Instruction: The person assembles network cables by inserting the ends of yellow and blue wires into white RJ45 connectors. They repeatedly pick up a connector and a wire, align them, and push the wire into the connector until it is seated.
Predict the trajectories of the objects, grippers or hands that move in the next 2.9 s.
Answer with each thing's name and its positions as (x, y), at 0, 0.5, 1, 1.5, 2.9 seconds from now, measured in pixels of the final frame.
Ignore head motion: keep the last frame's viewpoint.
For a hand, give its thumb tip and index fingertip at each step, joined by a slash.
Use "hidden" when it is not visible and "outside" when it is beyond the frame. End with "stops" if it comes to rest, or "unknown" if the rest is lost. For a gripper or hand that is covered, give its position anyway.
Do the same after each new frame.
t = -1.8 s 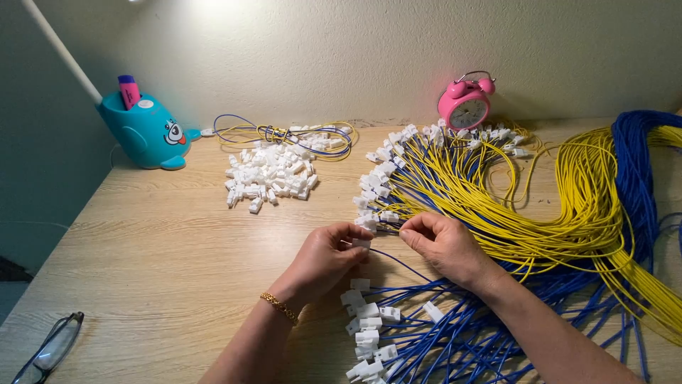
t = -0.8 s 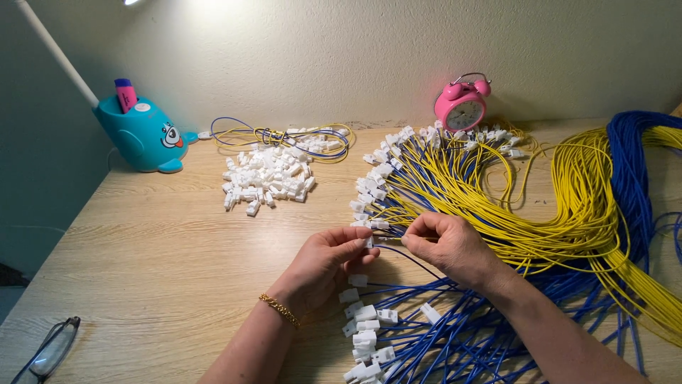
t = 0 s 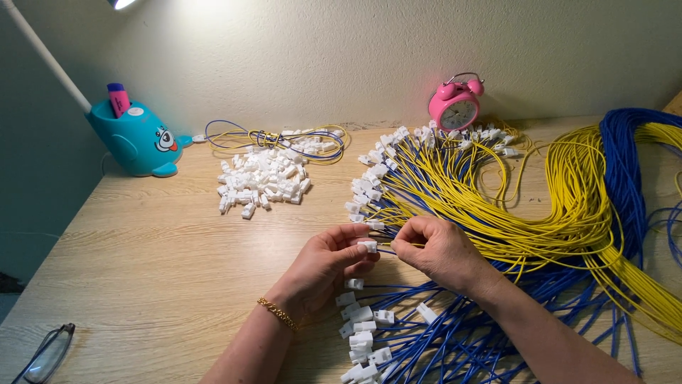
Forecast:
left hand: (367, 247)/(370, 228) (374, 254)/(376, 235) (366, 240)/(366, 221) (364, 234)/(365, 235) (369, 249)/(374, 248)
right hand: (395, 246)/(399, 249) (390, 254)/(393, 255) (379, 280)/(380, 277) (393, 256)/(398, 261) (454, 335)/(463, 338)

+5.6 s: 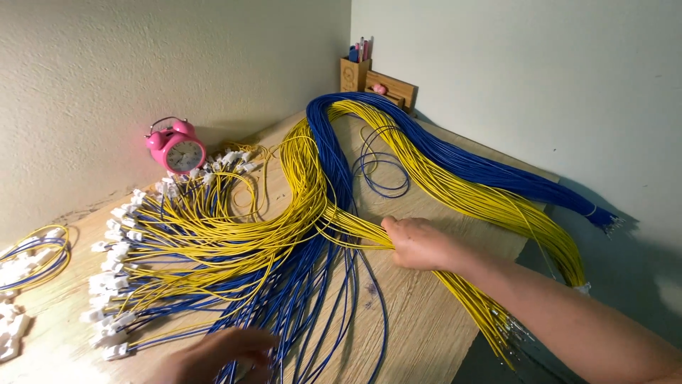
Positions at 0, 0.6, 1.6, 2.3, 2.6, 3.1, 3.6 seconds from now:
bundle of yellow wires with metal tips: (410, 247) (415, 243) (315, 351) (227, 322) (200, 329) (198, 325) (223, 301)
left hand: (270, 368)/(281, 341) (413, 286)/(413, 265) outside/(329, 326) (120, 326)/(188, 282) (42, 343)/(128, 281) (202, 337)/(190, 327) (209, 323)/(204, 322)
right hand: (403, 251)/(396, 245) (385, 244)/(379, 242) outside/(250, 352) (212, 378)/(228, 368) (190, 378)/(195, 368) (185, 365)/(191, 355) (201, 329)/(183, 329)

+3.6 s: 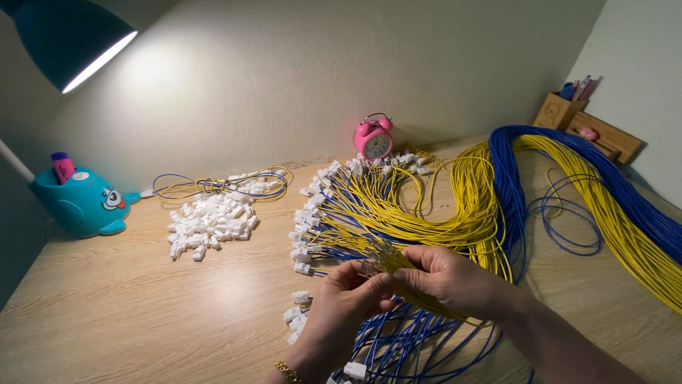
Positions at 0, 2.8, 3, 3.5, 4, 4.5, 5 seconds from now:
bundle of yellow wires with metal tips: (400, 268) (329, 239) (328, 244) (336, 243) (337, 251) stops
left hand: (391, 278)/(384, 275) (375, 307)/(387, 302) (302, 259)/(304, 252) (310, 255)/(315, 254) (315, 261)/(316, 256) (313, 266)/(310, 253) (301, 299)/(295, 281)
right hand: (391, 278)/(371, 272) (325, 250)/(333, 258) (323, 253)/(332, 263) (313, 256)/(326, 265) (322, 262)/(334, 271) (330, 264)/(332, 267) (323, 271)/(332, 278)

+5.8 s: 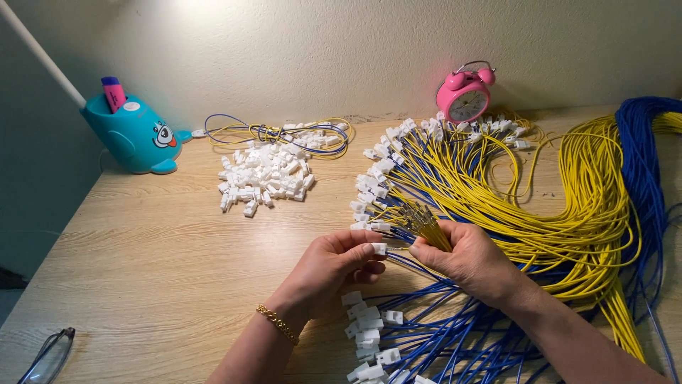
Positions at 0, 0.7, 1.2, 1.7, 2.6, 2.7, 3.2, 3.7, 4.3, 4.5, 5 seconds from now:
white connector on blue wire: (378, 249) (383, 250) (387, 252) (397, 258) hidden hidden hidden hidden hidden hidden hidden
white connector on blue wire: (352, 299) (352, 299) (352, 299) (352, 299) (352, 299) (352, 299) (352, 299) (352, 299) (364, 253) (369, 247) (379, 248)
bundle of yellow wires with metal tips: (430, 230) (430, 232) (430, 233) (426, 240) (419, 236) (419, 238) (428, 227) (423, 234) (427, 233) stops
left hand: (374, 249)/(381, 240) (377, 248)/(386, 241) (383, 252)/(390, 245) (391, 257)/(397, 253) (382, 228)/(386, 231) (385, 230)/(389, 237) (388, 246)/(385, 248) (340, 304)/(355, 283) (367, 265)/(367, 252) (374, 258)/(373, 241) (373, 249)/(375, 242)
right hand: (413, 250)/(415, 249) (414, 252)/(419, 253) (412, 248)/(422, 254) (409, 254)/(418, 260) (407, 252)/(410, 260) (407, 257)/(410, 264) (410, 242)/(420, 251) (409, 253)/(421, 265) (407, 244)/(414, 252) stops

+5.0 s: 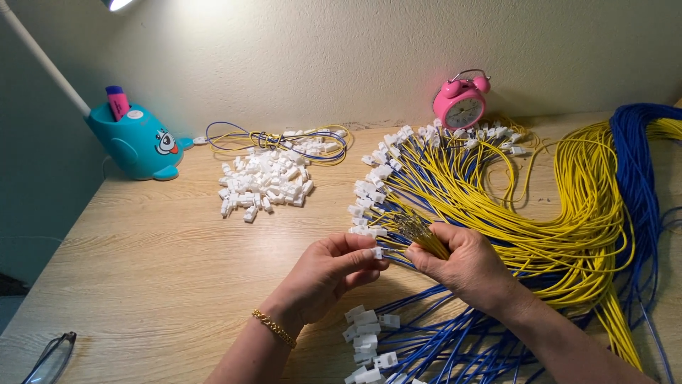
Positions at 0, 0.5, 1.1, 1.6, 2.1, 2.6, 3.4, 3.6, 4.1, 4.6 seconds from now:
left hand: (372, 254)/(374, 247) (379, 258)/(378, 253) (384, 262)/(382, 257) (383, 259)/(383, 255) (385, 252)/(383, 242) (382, 240)/(378, 228) (393, 249)/(394, 248) (393, 247)/(392, 252) (390, 244)/(387, 250) (389, 294)/(379, 299)
right hand: (410, 253)/(414, 256) (408, 257)/(431, 270) (407, 260)/(432, 272) (406, 260)/(430, 273) (404, 241)/(413, 257) (405, 256)/(411, 269) (406, 251)/(415, 270) (407, 251)/(410, 267) (408, 254)/(406, 253) (405, 249)/(403, 256)

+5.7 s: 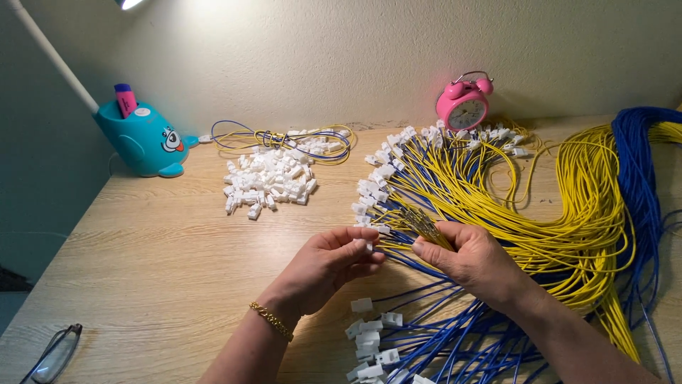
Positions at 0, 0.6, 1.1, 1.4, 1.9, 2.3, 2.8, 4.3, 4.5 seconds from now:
white connector on blue wire: (369, 246) (378, 247) (381, 247) (385, 250) (393, 257) (393, 251) (374, 242) hidden hidden
left hand: (366, 245)/(377, 237) (377, 250)/(386, 234) (379, 250)/(387, 235) (382, 251)/(390, 238) (389, 256)/(396, 248) (389, 250)/(394, 239) (371, 243)/(375, 228) (387, 247)/(390, 245) (387, 251)/(385, 238)
right hand: (414, 246)/(402, 243) (415, 250)/(411, 257) (418, 249)/(422, 260) (418, 251)/(427, 262) (414, 259)/(423, 268) (408, 250)/(407, 259) (415, 242)/(421, 258) (414, 247)/(402, 247) (407, 240)/(411, 255)

